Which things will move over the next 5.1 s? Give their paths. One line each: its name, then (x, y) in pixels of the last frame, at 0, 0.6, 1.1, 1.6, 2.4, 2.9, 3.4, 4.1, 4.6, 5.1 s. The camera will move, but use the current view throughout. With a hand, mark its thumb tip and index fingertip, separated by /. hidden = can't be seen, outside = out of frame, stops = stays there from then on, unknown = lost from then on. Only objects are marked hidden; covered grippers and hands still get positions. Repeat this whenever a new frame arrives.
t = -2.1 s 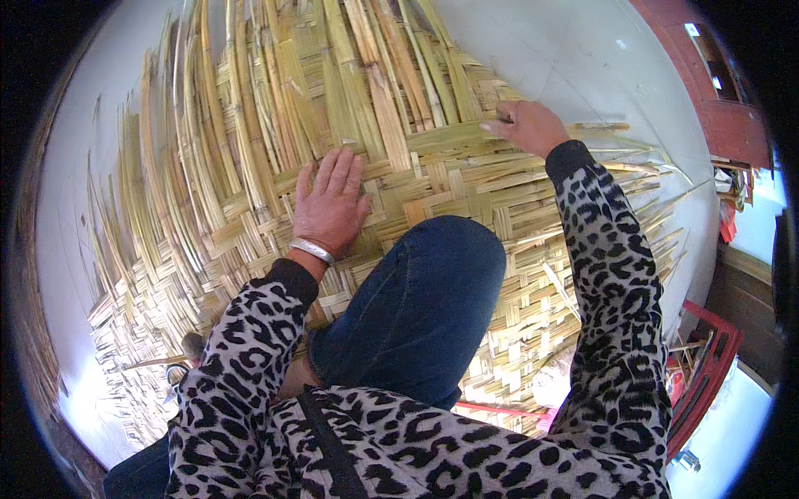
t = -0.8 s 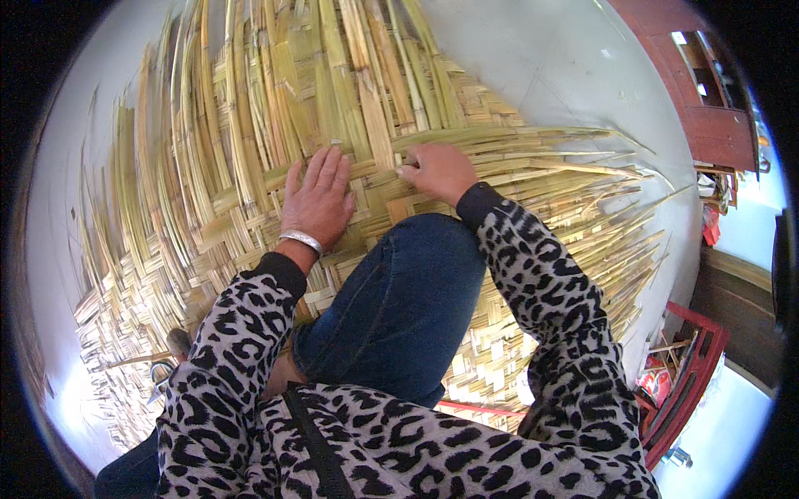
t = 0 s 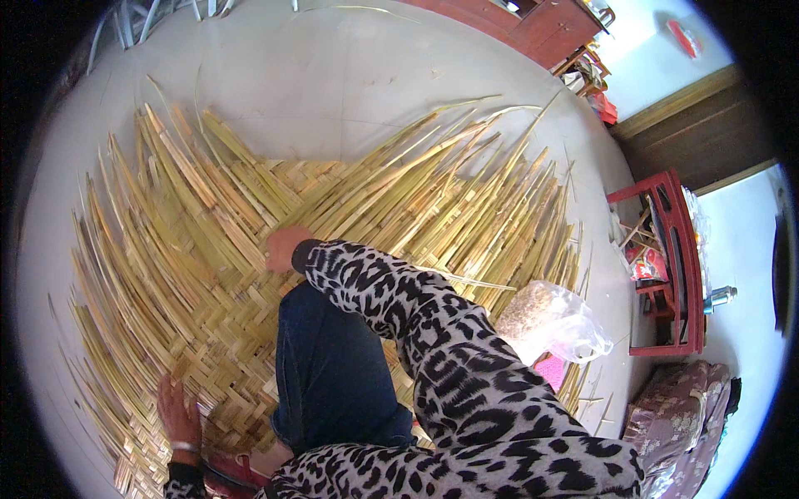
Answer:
short pale split reed strip: hidden hidden hidden (462, 128) (460, 136) (507, 133) (535, 79) (62, 175) (83, 216) (148, 159)
left hand: (191, 401)/(177, 381) (171, 442)/(162, 434) (170, 446)/(160, 438) (171, 443)/(160, 439) (171, 445)/(161, 442) (162, 431)/(154, 428) (159, 384)/(154, 381) unknown
right hand: (271, 263)/(284, 257) (407, 190)/(413, 191) (421, 175)/(422, 176) (429, 149)/(428, 154) (443, 150)/(446, 151) (512, 120)/(510, 120) (559, 53)/(548, 52) (253, 161)/(280, 164) (304, 115)/(319, 113) (322, 113)/(337, 114)

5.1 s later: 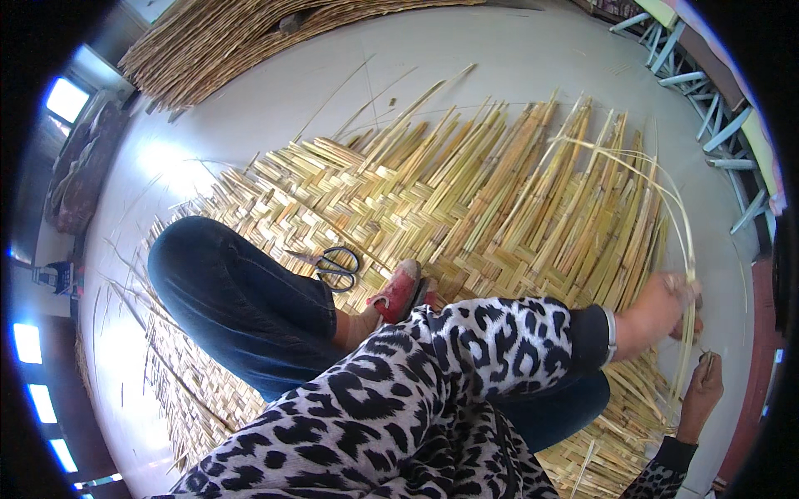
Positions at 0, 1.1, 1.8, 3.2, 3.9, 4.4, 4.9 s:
short pale split reed strip: (684, 237) (542, 122) (544, 227) (515, 259) (468, 261) (452, 255) (457, 257)
long thin reed strip: (331, 226) (331, 226) (331, 226) (331, 226) (331, 226) (331, 226) (335, 199)
left hand: (698, 283)/(696, 304) (592, 255)/(596, 232) (557, 242)/(559, 247) (481, 231)/(477, 235) (419, 211)/(413, 220) (358, 261)/(361, 247) (368, 233)/(370, 227)
right hand: (709, 359)/(707, 366) (624, 272)/(611, 289) (581, 296)/(576, 309) (558, 296)/(562, 300) (520, 309)/(528, 312) (520, 316)/(531, 318) (519, 316)/(529, 306)

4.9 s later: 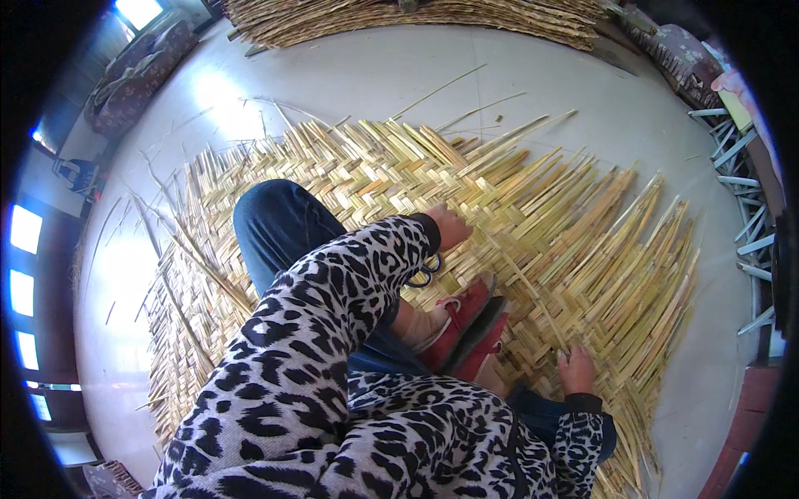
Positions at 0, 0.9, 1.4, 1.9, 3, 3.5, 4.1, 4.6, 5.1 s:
short pale split reed strip: (524, 284) (582, 349) stops
long thin reed strip: (431, 193) (518, 227) (545, 295) (619, 278) (592, 320) stops
left hand: (455, 237)/(457, 232) (583, 289)/(575, 262) (541, 302)/(528, 291) (621, 276)/(605, 252) (609, 284)/(599, 277) (604, 281)/(601, 267) (612, 277)/(606, 271) (621, 268)/(614, 271) (623, 283)/(617, 288)
right hand: (563, 353)/(572, 347) (677, 353)/(670, 339) (651, 379)/(644, 370) (654, 386)/(651, 383) (621, 317)/(627, 319) (626, 315)/(629, 315) (622, 303)/(626, 308) (617, 300)/(618, 297) (640, 295)/(633, 293)

